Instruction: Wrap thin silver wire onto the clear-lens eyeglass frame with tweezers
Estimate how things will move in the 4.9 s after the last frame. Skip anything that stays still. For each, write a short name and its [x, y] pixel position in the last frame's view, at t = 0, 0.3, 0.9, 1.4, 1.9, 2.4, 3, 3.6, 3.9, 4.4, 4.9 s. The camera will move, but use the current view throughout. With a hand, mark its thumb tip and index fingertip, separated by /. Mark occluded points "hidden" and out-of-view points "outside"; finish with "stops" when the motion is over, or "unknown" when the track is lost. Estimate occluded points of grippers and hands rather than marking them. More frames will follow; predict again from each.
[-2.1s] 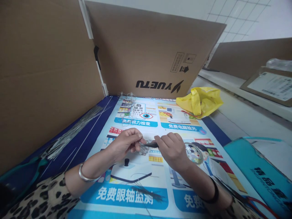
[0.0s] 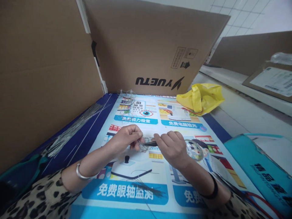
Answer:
dark metal needle-nose pliers: [154, 144] [153, 145] [153, 145] [151, 147] [152, 149] [151, 146] [149, 148] stops
left hand: [144, 133]/[142, 138] [145, 134]/[141, 138] [143, 134]/[141, 138] [141, 140]/[141, 143] [141, 145]/[141, 149] [142, 135]/[140, 140] stops
right hand: [158, 140]/[155, 136] [157, 141]/[154, 137] [157, 140]/[154, 137] [156, 142]/[154, 143] [156, 146]/[153, 148] [156, 142]/[153, 139] [153, 144]/[150, 139] [153, 144]/[150, 141] stops

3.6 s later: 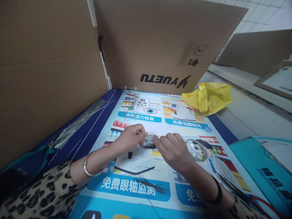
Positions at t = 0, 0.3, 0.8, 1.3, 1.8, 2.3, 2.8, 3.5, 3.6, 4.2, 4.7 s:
dark metal needle-nose pliers: [153, 147] [153, 147] [153, 147] [152, 146] [153, 153] [161, 147] [159, 150] [165, 137] [164, 137] [161, 136] [158, 136]
left hand: [147, 133]/[145, 138] [147, 134]/[145, 139] [148, 134]/[145, 139] [147, 133]/[145, 138] [147, 146]/[147, 150] [148, 139]/[146, 142] [146, 143]/[146, 149] [136, 133]/[136, 134] [135, 135]/[137, 135] [137, 138]/[139, 142] [137, 140]/[139, 143]
right hand: [158, 142]/[154, 138] [157, 142]/[154, 138] [157, 142]/[155, 138] [158, 142]/[155, 140] [155, 153]/[157, 157] [158, 149]/[162, 153] [157, 152]/[162, 154] [160, 137]/[163, 145] [160, 137]/[163, 145] [156, 137]/[156, 143] [152, 137]/[154, 144]

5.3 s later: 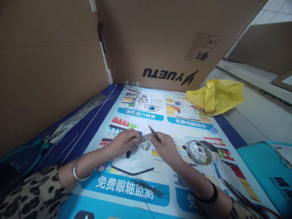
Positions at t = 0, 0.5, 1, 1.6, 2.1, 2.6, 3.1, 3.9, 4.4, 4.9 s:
dark metal needle-nose pliers: [155, 135] [156, 134] [157, 135] [157, 135] [162, 136] [164, 139] [158, 135] [154, 137] [153, 135] [165, 145]
small silver wire frame piece: [145, 143] [145, 143] [144, 141] [147, 142] [148, 140] [147, 147] [144, 149] [143, 148] [143, 149] [141, 150]
left hand: [136, 138]/[138, 143] [136, 139]/[137, 143] [139, 138]/[141, 138] [142, 144]/[150, 143] [141, 136]/[142, 139] [143, 135]/[139, 137] [144, 134]/[142, 136] [142, 134]/[142, 139] [141, 134]/[143, 138] [142, 135]/[140, 138]
right hand: [150, 135]/[154, 144] [149, 137]/[152, 143] [149, 137]/[151, 142] [151, 137]/[151, 142] [156, 137]/[161, 145] [159, 139]/[164, 147] [154, 136]/[159, 142] [151, 139]/[155, 144] [151, 136]/[155, 141] [169, 144]/[165, 144]

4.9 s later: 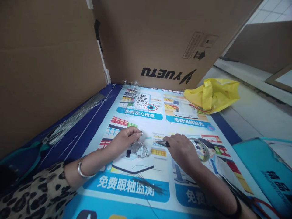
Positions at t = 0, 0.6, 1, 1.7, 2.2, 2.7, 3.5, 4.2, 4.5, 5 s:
dark metal needle-nose pliers: [164, 144] [161, 150] [163, 145] [173, 145] [149, 133] [153, 131] stops
small silver wire frame piece: [141, 149] [142, 147] [142, 147] [142, 147] [142, 147] [145, 145] [146, 146] [147, 145] [145, 145] [144, 146]
left hand: [142, 134]/[140, 137] [141, 132]/[138, 136] [141, 132]/[139, 137] [142, 133]/[141, 137] [141, 134]/[140, 137] [140, 145]/[140, 136] [139, 142]/[143, 142] [139, 141]/[139, 144] [138, 135]/[137, 139] [139, 135]/[135, 139]
right hand: [168, 142]/[165, 142] [166, 146]/[163, 148] [167, 145]/[166, 148] [175, 148]/[179, 149] [144, 136]/[142, 134] [147, 133]/[146, 135] [148, 133]/[147, 135] [148, 133]/[148, 135] stops

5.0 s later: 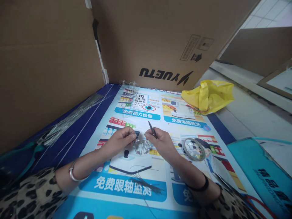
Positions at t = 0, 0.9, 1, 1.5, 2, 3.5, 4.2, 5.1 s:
dark metal needle-nose pliers: [153, 131] [152, 133] [152, 133] [151, 135] [150, 137] [148, 142] [150, 140] [152, 135]
right hand: [147, 135]/[147, 136] [146, 136]/[146, 139] [146, 136]/[146, 139] [146, 137]/[145, 140] [144, 139]/[146, 142] [146, 141]/[143, 141] [146, 141]/[143, 140] [146, 137]/[145, 139]

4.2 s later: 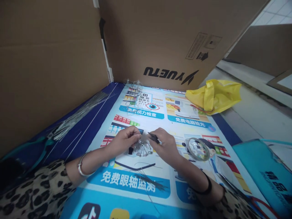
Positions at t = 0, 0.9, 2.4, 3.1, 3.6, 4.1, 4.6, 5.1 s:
left hand: [141, 135]/[137, 138] [141, 133]/[138, 138] [137, 133]/[139, 133] [138, 136]/[139, 136] [141, 138]/[140, 135] [140, 143]/[141, 133] [137, 140]/[140, 135] [135, 138]/[140, 132]

